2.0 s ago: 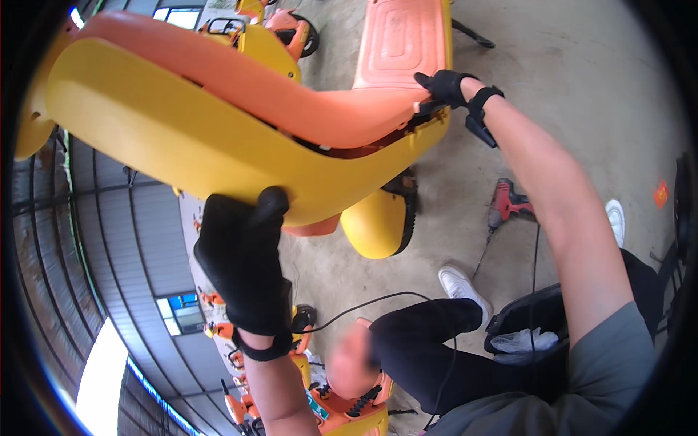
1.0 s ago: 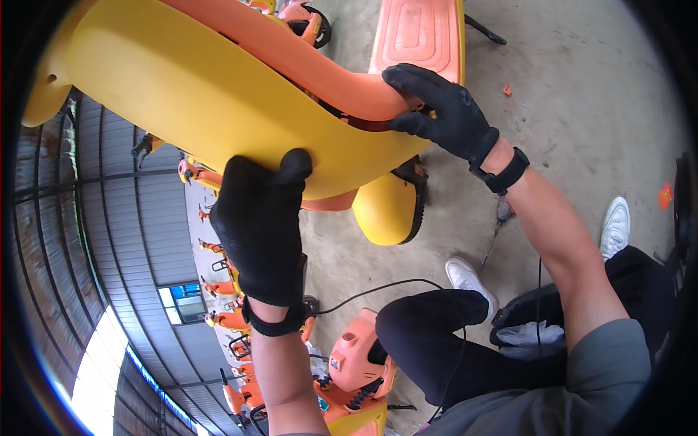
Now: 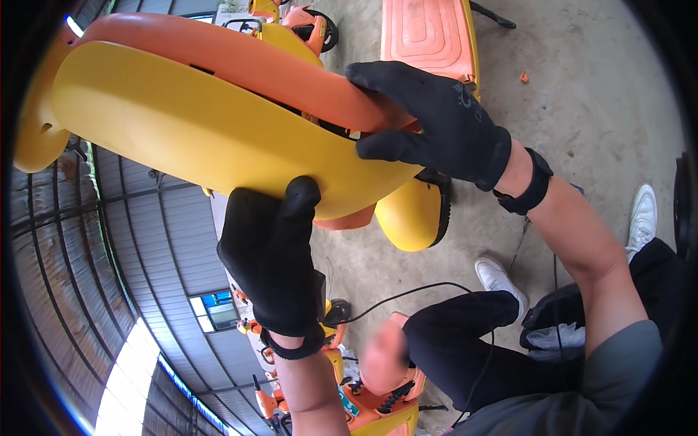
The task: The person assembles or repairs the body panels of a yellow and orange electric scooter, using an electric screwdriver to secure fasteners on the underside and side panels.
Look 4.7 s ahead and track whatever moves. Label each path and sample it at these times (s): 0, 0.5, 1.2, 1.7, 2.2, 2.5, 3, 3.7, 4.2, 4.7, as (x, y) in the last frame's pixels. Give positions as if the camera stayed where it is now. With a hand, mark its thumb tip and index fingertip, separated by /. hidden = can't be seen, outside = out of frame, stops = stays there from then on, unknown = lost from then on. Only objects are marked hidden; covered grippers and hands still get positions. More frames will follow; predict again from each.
yellow scooter front fairing panel: (240, 142) (243, 140) (245, 133) (259, 142) (253, 147) (259, 146) (262, 142) (257, 144) (240, 148) (233, 140)
left hand: (308, 183)/(289, 212) (308, 181)/(287, 210) (304, 174)/(289, 207) (309, 174)/(295, 205) (351, 182)/(328, 139) (356, 197)/(353, 140) (347, 189)/(349, 128) (349, 201)/(349, 132) (358, 210)/(366, 172) (236, 169)/(162, 60)
right hand: (368, 145)/(361, 73) (335, 101)/(325, 66) (374, 134)/(357, 68) (371, 135)/(360, 77) (360, 117)/(350, 76) (368, 118)/(354, 73) (370, 117)/(369, 90) (371, 118)/(365, 77) (397, 135)/(410, 111) (341, 184)/(388, 86)

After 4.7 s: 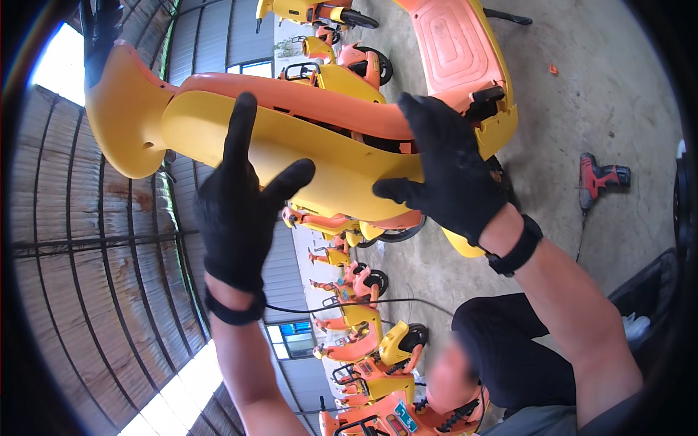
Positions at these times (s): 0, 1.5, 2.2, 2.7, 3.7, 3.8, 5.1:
yellow scooter front fairing panel: (305, 150) (319, 143) (333, 146) (333, 121) (341, 163) (341, 163) (331, 162)
left hand: (308, 169)/(253, 102) (285, 149)/(251, 90) (384, 185)/(352, 197) (388, 180)/(358, 184) (374, 197)/(359, 200) (374, 197)/(358, 201) (382, 189)/(360, 206)
right hand: (389, 182)/(406, 103) (323, 180)/(344, 89) (508, 85)/(517, 100) (487, 68)/(488, 75) (483, 104)/(483, 94) (483, 105)/(484, 95) (475, 90)/(475, 85)

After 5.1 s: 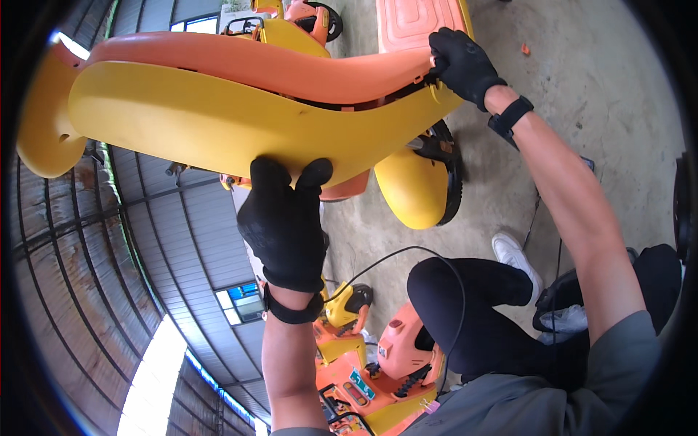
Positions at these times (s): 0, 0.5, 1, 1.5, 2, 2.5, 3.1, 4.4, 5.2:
yellow scooter front fairing panel: (262, 129) (271, 139) (274, 171) (273, 140) (256, 111) (364, 79) (364, 79) (242, 83) (226, 110)
left hand: (318, 164)/(292, 187) (316, 168)/(291, 188) (323, 189)/(302, 184) (320, 166)/(292, 189) (313, 156)/(307, 174) (440, 150)/(444, 154) (452, 112)/(488, 101) (425, 104)/(436, 94) (437, 102)/(455, 96)
right hand: (437, 55)/(438, 49) (425, 46)/(433, 53) (431, 56)/(443, 65) (461, 50)/(459, 48) (495, 54)/(498, 61) (526, 29)/(529, 32) (483, 96)/(472, 63) (456, 93)/(449, 74) (453, 96)/(437, 70)

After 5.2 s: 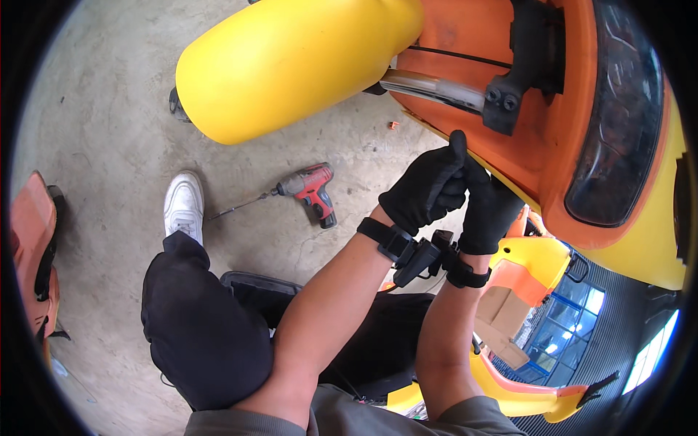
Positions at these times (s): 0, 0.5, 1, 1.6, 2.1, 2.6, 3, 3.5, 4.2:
yellow scooter front fairing panel: (652, 245) (652, 260) (662, 261) (651, 247) (658, 257) (641, 251) (650, 260) stops
left hand: (457, 136)/(468, 169) (461, 147)/(467, 165) (461, 146)/(465, 167) (472, 159)/(474, 173) (465, 139)/(467, 165) (411, 101)/(428, 142) (414, 108)/(427, 147) (411, 109)/(425, 150) (431, 105)/(421, 132)
right hand: (467, 164)/(488, 150) (474, 158)/(487, 154) (481, 152)/(491, 156) (460, 140)/(495, 133) (487, 147)/(494, 148) (495, 140)/(496, 145) (494, 148)/(494, 160) (491, 159)/(497, 155) (459, 145)/(484, 136)

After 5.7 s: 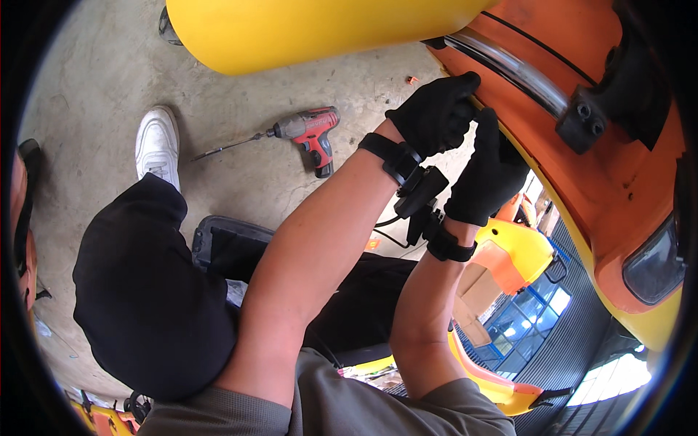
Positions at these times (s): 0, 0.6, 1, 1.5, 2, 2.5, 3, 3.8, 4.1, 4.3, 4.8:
left hand: (472, 76)/(463, 105) (476, 78)/(459, 100) (476, 77)/(455, 98) (471, 76)/(467, 118) (467, 76)/(452, 118) (465, 73)/(449, 115) (465, 75)/(446, 115) (472, 79)/(461, 112) (470, 77)/(451, 113) (466, 76)/(451, 112) (467, 81)/(459, 115)
right hand: (482, 116)/(492, 115) (474, 114)/(487, 112) (474, 111)/(491, 111) (478, 112)/(494, 108) (514, 150)/(542, 154) (517, 143)/(532, 149) (530, 151)/(525, 162) (536, 150)/(521, 174) (541, 146)/(521, 170) (535, 145)/(527, 154) (517, 138)/(539, 141)

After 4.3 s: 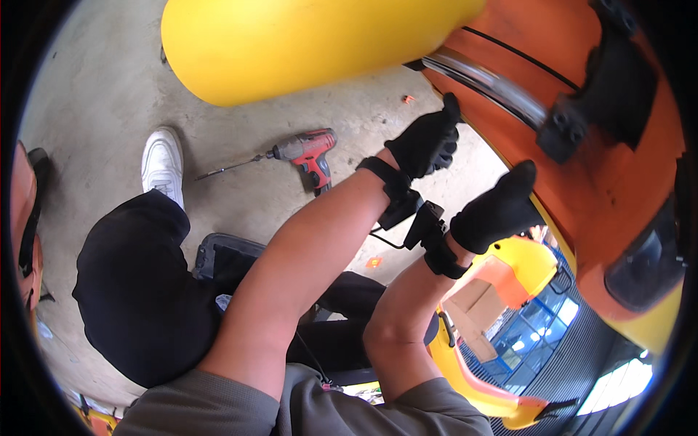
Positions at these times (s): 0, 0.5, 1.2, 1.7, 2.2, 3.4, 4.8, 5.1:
yellow scooter front fairing panel: (649, 329) (657, 326) (630, 255) (607, 221) (629, 222) (647, 103) (579, 200) (630, 156)
left hand: (453, 93)/(440, 130) (454, 99)/(448, 133) (476, 142)/(486, 117) (479, 139)/(499, 136) (477, 145)/(485, 129) (500, 137)/(503, 130) (557, 172)/(507, 145) (552, 146)/(499, 120)
right hand: (522, 158)/(515, 167) (503, 152)/(527, 153) (492, 141)/(548, 152) (492, 145)/(529, 157) (519, 167)/(585, 212) (551, 163)/(558, 147) (526, 153)/(515, 148) (485, 140)/(501, 132)

